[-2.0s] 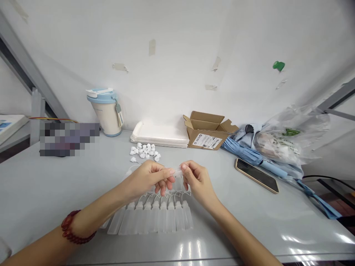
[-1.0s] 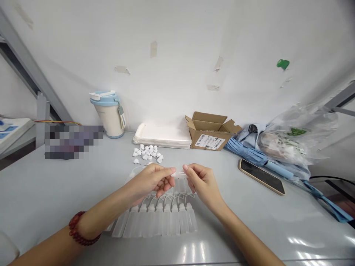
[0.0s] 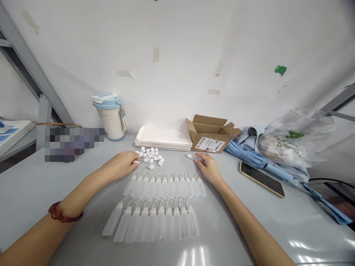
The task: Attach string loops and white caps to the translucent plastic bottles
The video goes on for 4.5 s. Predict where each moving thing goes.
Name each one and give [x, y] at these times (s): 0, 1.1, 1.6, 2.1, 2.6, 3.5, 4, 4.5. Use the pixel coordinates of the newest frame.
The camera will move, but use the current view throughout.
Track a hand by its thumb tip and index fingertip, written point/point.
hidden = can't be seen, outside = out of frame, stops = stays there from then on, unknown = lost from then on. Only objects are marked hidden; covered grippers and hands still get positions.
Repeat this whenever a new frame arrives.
translucent plastic bottle: [202, 188] [204, 187] [190, 171] [173, 185] [177, 178] [178, 183] [176, 187] [178, 184]
small white cap: [136, 162] [153, 163] [170, 171] [169, 172] [169, 174] [169, 180] stops
left hand: [139, 162]/[137, 166] [153, 165]/[153, 165] [169, 172]/[171, 169] [168, 168]/[172, 168] [169, 172]/[170, 175] [172, 183]/[173, 184] [172, 181]/[167, 200] [173, 185]/[175, 188]
right hand: [197, 159]/[195, 155] [203, 183]/[211, 190] [187, 171]/[191, 171] [171, 183]/[167, 182] [179, 173]/[179, 174] [180, 173]/[180, 179] [180, 175]/[179, 184] [180, 173]/[182, 181]

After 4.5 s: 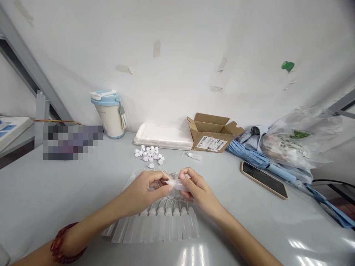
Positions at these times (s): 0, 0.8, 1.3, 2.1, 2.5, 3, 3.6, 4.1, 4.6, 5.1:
translucent plastic bottle: [179, 184] [179, 179] [179, 181] [180, 182] [177, 185] [179, 184] [178, 183] [178, 182] [178, 184] [195, 157]
small white cap: [170, 183] [169, 180] [168, 184] [171, 186] [167, 184] [169, 185] [169, 183] [168, 182] [170, 185] [190, 154]
left hand: [173, 186]/[175, 188] [173, 184]/[171, 186] [174, 176]/[171, 198] [175, 186]/[164, 202] [171, 176]/[161, 201] [172, 188]/[159, 203] [172, 178]/[167, 200] [169, 183]/[157, 198] [170, 188]/[160, 196] [151, 163]/[150, 167]
right hand: [181, 174]/[183, 181] [181, 177]/[181, 178] [181, 180]/[180, 180] [183, 176]/[179, 177] [181, 191]/[176, 181] [181, 182]/[176, 182] [182, 186]/[175, 178] [180, 181]/[174, 185] [179, 178]/[178, 186] [201, 156]/[197, 158]

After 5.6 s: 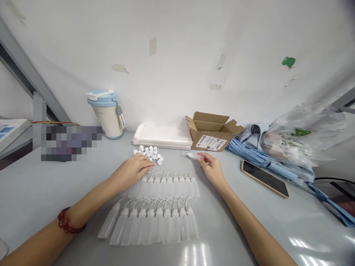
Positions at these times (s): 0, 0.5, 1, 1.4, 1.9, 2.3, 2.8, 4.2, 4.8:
translucent plastic bottle: [195, 187] [195, 187] [195, 187] [195, 187] [195, 187] [198, 185] [202, 170] [178, 184] [176, 183]
small white cap: [150, 165] [150, 164] [151, 162] [152, 163] [154, 163] [154, 164] [158, 169] [166, 179] [167, 180]
left hand: [150, 165]/[155, 166] [151, 164]/[154, 163] [153, 162]/[154, 162] [153, 163]/[155, 163] [155, 164]/[155, 163] [156, 165]/[156, 165] [160, 169]/[157, 168] [167, 181]/[168, 177] [169, 178]/[167, 189]
right hand: [199, 157]/[197, 155] [199, 160]/[196, 155] [200, 158]/[198, 157] [197, 161]/[192, 158] [199, 174]/[203, 179] [202, 184]/[209, 190] [195, 170]/[204, 177] [177, 184]/[174, 178] [179, 177]/[177, 179]

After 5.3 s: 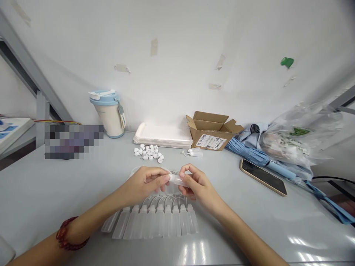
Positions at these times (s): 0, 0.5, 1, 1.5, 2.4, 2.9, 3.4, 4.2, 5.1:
translucent plastic bottle: [178, 180] [177, 182] [175, 173] [177, 175] [175, 177] [176, 179] [177, 174] [190, 157] [196, 159]
small white cap: [170, 177] [168, 180] [165, 175] [167, 176] [164, 177] [166, 180] [168, 176] [183, 155] [191, 158]
left hand: [170, 177]/[169, 186] [171, 183]/[169, 192] [168, 169]/[167, 186] [170, 176]/[163, 191] [169, 172]/[162, 195] [168, 182]/[160, 199] [169, 178]/[165, 193] [145, 152]/[146, 155] [146, 158]/[150, 159]
right hand: [180, 172]/[182, 178] [179, 173]/[181, 180] [181, 174]/[177, 169] [183, 174]/[178, 175] [181, 178]/[176, 174] [182, 178]/[177, 180] [184, 176]/[179, 172] [196, 161]/[189, 154] [202, 161]/[196, 157]

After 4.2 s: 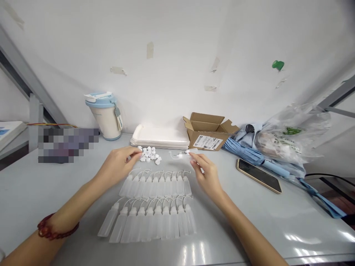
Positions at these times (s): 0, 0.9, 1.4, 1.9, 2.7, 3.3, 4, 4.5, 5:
translucent plastic bottle: [187, 157] [194, 160] stops
translucent plastic bottle: [187, 186] [187, 186] [187, 186] [187, 186] [187, 186] [187, 186] [188, 177] [179, 173] [174, 177]
small white cap: [180, 156] [188, 159] stops
small white cap: [143, 160] [142, 160] [142, 161] [143, 161] [143, 162] [147, 160] [148, 156] [163, 173] [163, 175]
left hand: [142, 154]/[143, 156] [144, 159]/[147, 161] [144, 161]/[147, 161] [144, 161]/[147, 161] [145, 162]/[147, 161] [147, 161]/[149, 159] [149, 158]/[148, 151] [164, 175]/[163, 171] [163, 176]/[166, 174]
right hand: [193, 162]/[186, 155] [200, 162]/[193, 158] [199, 161]/[194, 157] [199, 160]/[192, 158] [196, 162]/[188, 159] [193, 182]/[198, 185] [190, 177]/[198, 182] [178, 176]/[181, 174] [174, 180]/[174, 178]

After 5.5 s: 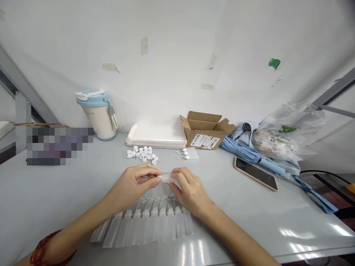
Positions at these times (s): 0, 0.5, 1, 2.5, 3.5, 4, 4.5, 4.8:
left hand: [161, 178]/[165, 178] [161, 177]/[160, 181] [162, 175]/[157, 189] [162, 175]/[161, 188] [164, 180]/[155, 197] [163, 180]/[157, 200] [161, 175]/[157, 193] [162, 181]/[151, 198]

